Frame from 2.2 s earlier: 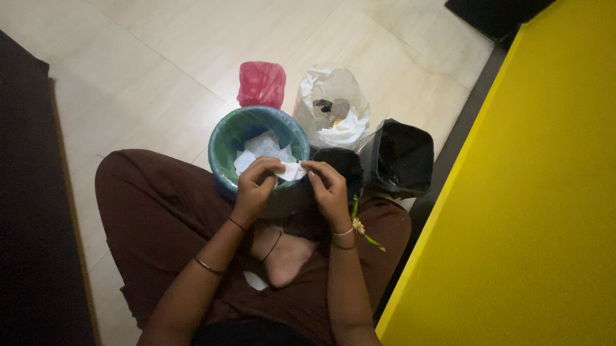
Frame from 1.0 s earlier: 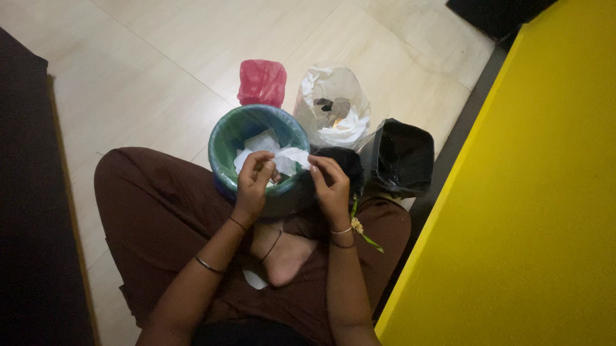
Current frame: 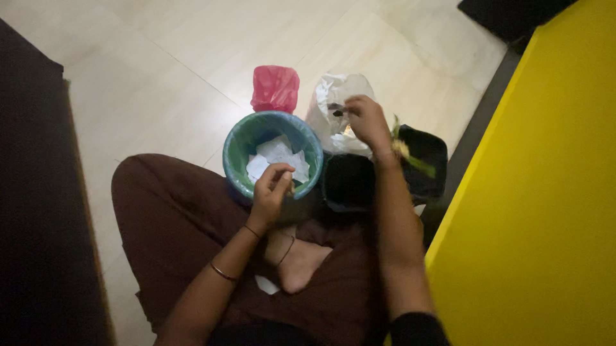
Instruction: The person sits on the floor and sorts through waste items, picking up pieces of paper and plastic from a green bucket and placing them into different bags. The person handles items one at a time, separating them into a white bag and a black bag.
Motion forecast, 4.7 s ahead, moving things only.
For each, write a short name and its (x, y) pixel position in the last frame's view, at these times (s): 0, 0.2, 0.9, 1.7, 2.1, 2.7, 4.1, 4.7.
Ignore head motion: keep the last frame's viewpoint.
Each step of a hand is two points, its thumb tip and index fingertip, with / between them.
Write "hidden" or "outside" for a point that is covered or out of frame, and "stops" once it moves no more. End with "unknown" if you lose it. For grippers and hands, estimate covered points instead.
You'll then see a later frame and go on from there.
black plastic scrap: (338, 113) (338, 113) (336, 109) (303, 158) (307, 183) (314, 185) (312, 174) (314, 172)
left hand: (287, 175)/(292, 170) (287, 175)/(290, 169) (288, 175)/(291, 169) (287, 177)/(277, 150) (285, 175)/(284, 155) (287, 174)/(280, 172) (279, 168)/(282, 177) (277, 168)/(281, 177)
right hand: (350, 111)/(344, 107) (334, 112)/(329, 104) (344, 107)/(341, 104) (340, 176)/(342, 166) (337, 175)/(338, 168) (341, 172)/(344, 165) (348, 170)/(348, 169) (355, 170)/(351, 169)

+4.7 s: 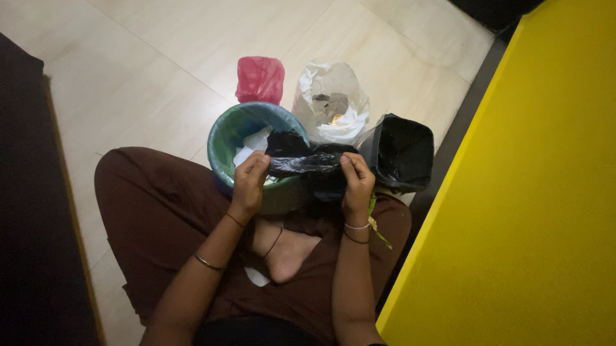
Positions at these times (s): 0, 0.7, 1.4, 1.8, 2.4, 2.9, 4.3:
black plastic scrap: (302, 161) (302, 163) (294, 163) (292, 176) (287, 165) (287, 163) (297, 167)
left hand: (265, 158)/(269, 167) (264, 161)/(264, 152) (266, 158)/(272, 158) (263, 159)/(264, 156) (260, 156)/(255, 148) (269, 172)/(272, 158) (272, 168)/(267, 183)
right hand: (344, 159)/(340, 159) (343, 162)/(339, 170) (339, 167)/(339, 180) (339, 167)/(337, 178) (327, 168)/(324, 161) (318, 167)/(318, 159) (327, 163)/(328, 157)

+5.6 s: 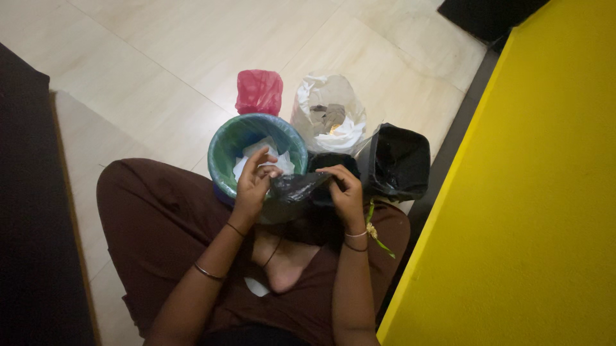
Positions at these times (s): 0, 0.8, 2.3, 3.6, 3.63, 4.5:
black plastic scrap: (297, 186) (294, 168) (301, 178) (300, 171) (302, 170) (355, 158)
left hand: (273, 175)/(267, 149) (284, 186)/(269, 149) (274, 172)/(268, 167) (275, 173)/(273, 171) (274, 171)/(273, 172) (262, 165)/(270, 178)
right hand: (327, 178)/(320, 171) (322, 174)/(325, 191) (328, 173)/(330, 174) (330, 170)/(329, 173) (331, 169)/(330, 173) (382, 168)/(379, 165)

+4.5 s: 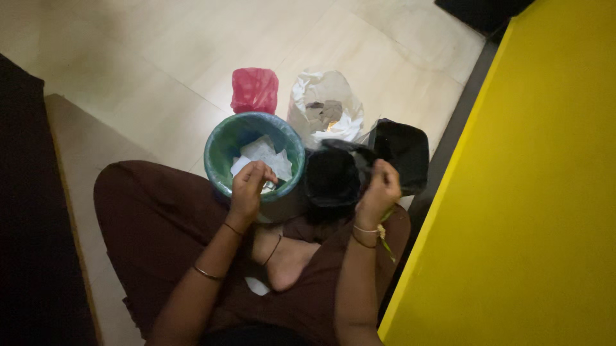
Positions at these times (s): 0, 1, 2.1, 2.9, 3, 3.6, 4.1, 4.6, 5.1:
black plastic scrap: (352, 154) (396, 168) (392, 166) hidden hidden hidden hidden hidden (394, 148)
white paper scrap: hidden hidden hidden hidden hidden hidden hidden (336, 98) (298, 152)
left hand: (258, 163)/(267, 177) (263, 165)/(270, 179) (265, 164)/(271, 179) (263, 165)/(271, 178) (263, 166)/(271, 179) (269, 167)/(274, 180) (267, 163)/(271, 177) (270, 163)/(274, 176) (277, 167)/(279, 161)
right hand: (379, 163)/(376, 161) (414, 177)/(412, 174) (407, 174)/(407, 174) (377, 144)/(381, 140) (361, 125)/(365, 119) (325, 110)/(323, 108) (324, 104)/(326, 100) (351, 102)/(364, 87) (314, 160)/(315, 154)

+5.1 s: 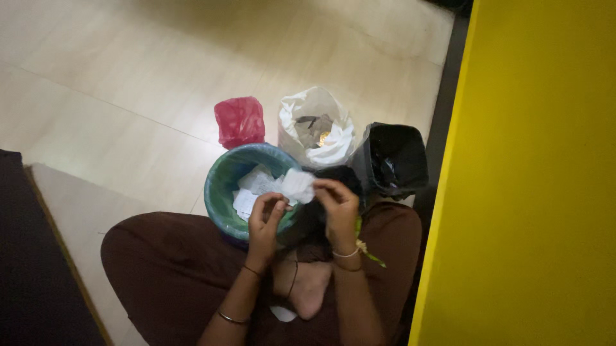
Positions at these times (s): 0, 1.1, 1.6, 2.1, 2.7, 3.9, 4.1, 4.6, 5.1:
white paper scrap: (298, 185) (292, 194) (295, 193) stops
right hand: (317, 190)/(316, 183) (307, 197)/(310, 193) (312, 201)/(306, 193) (310, 197)/(310, 193) (317, 198)/(310, 195) (311, 195)/(316, 189) (317, 195)/(311, 191) stops

